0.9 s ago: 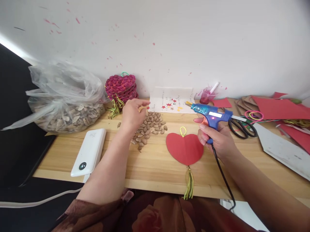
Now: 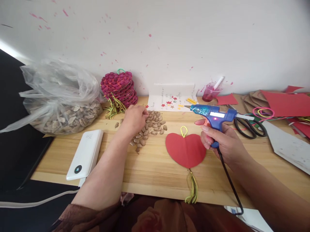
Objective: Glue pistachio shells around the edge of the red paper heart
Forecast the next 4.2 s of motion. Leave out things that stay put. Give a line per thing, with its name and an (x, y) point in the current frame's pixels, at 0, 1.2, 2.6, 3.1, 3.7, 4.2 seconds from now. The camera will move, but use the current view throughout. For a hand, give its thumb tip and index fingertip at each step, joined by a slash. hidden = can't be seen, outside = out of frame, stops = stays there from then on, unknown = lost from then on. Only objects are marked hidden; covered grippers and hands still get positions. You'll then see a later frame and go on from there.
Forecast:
blue hot glue gun: (216, 116) (214, 117) (224, 116) stops
left hand: (145, 116)/(147, 118) (155, 115)/(157, 116) (122, 163)/(136, 153) (125, 157)/(126, 152) (121, 140)/(124, 142) (46, 72)/(48, 68)
right hand: (201, 125)/(197, 124) (202, 125)/(199, 124) (208, 125)/(203, 123) (207, 125)/(204, 122) (208, 125)/(207, 124) (207, 125)/(203, 120)

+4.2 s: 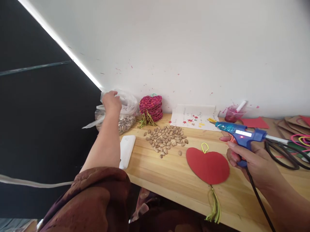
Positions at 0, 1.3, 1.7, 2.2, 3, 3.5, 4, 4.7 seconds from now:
white power bank: (126, 150) (123, 151) (125, 150) (121, 145) stops
left hand: (116, 97)/(117, 95) (147, 146)/(147, 139) (132, 156)/(116, 139) (125, 149)/(117, 132) (165, 113)/(166, 118) (174, 132)/(176, 129) (174, 132)/(177, 131) (172, 129)/(174, 129)

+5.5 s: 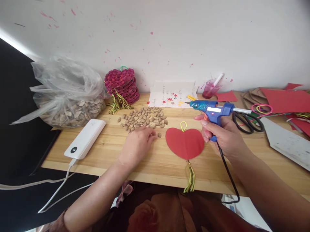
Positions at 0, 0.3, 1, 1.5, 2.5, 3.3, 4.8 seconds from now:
left hand: (153, 136)/(155, 137) (154, 124)/(154, 126) (151, 124)/(152, 125) (152, 116)/(154, 117) (156, 119)/(158, 121) (156, 115)/(161, 116) (154, 113)/(154, 110)

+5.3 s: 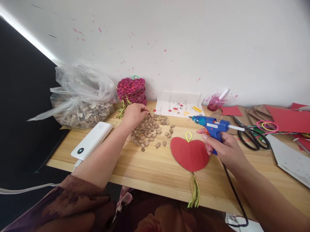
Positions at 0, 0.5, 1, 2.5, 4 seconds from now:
left hand: (148, 113)/(149, 112) (156, 117)/(160, 117) (138, 109)/(136, 115) (135, 121)/(132, 127) (143, 123)/(138, 128)

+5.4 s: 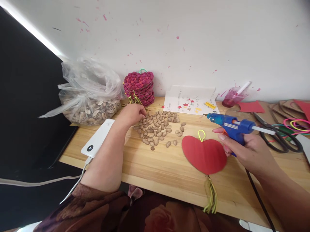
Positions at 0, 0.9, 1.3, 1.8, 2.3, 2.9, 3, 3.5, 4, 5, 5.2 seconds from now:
blue hot glue gun: (231, 126) (229, 126) (230, 127) (234, 125) (220, 129) (229, 129) (231, 128) (232, 129) (230, 129) (231, 128) (232, 127)
left hand: (142, 117)/(144, 116) (150, 115)/(153, 115) (153, 111)/(151, 113) (154, 113)/(154, 113) (155, 114)/(155, 114) (154, 110)/(150, 116) (154, 108)/(149, 116) (156, 110)/(157, 112) (160, 116)/(164, 117) (159, 114)/(159, 115) (159, 117)/(160, 117)
right hand: (217, 133)/(215, 131) (217, 134)/(215, 132) (217, 133)/(214, 132) (222, 132)/(215, 131) (213, 135)/(213, 147) (218, 134)/(218, 144) (221, 134)/(218, 139) (220, 135)/(217, 139) (218, 134)/(214, 137) (220, 134)/(215, 133) (220, 133)/(216, 134)

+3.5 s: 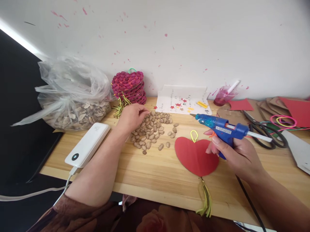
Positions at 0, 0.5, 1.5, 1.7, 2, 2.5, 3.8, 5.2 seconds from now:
blue hot glue gun: (223, 130) (221, 129) (223, 128) (223, 127) (221, 127) (227, 123) (224, 124) (236, 138)
left hand: (148, 112)/(149, 113) (152, 117)/(157, 118) (151, 115)/(152, 116) (151, 119)/(152, 119) (149, 118)/(152, 119) (151, 118)/(152, 118) (151, 118)/(152, 120) (190, 122)/(183, 125)
right hand: (211, 136)/(209, 140) (210, 135)/(206, 138) (212, 135)/(207, 134) (212, 135)/(208, 134) (212, 134)/(208, 134) (215, 130)/(213, 133) (214, 130)/(210, 133) (223, 146)/(216, 146)

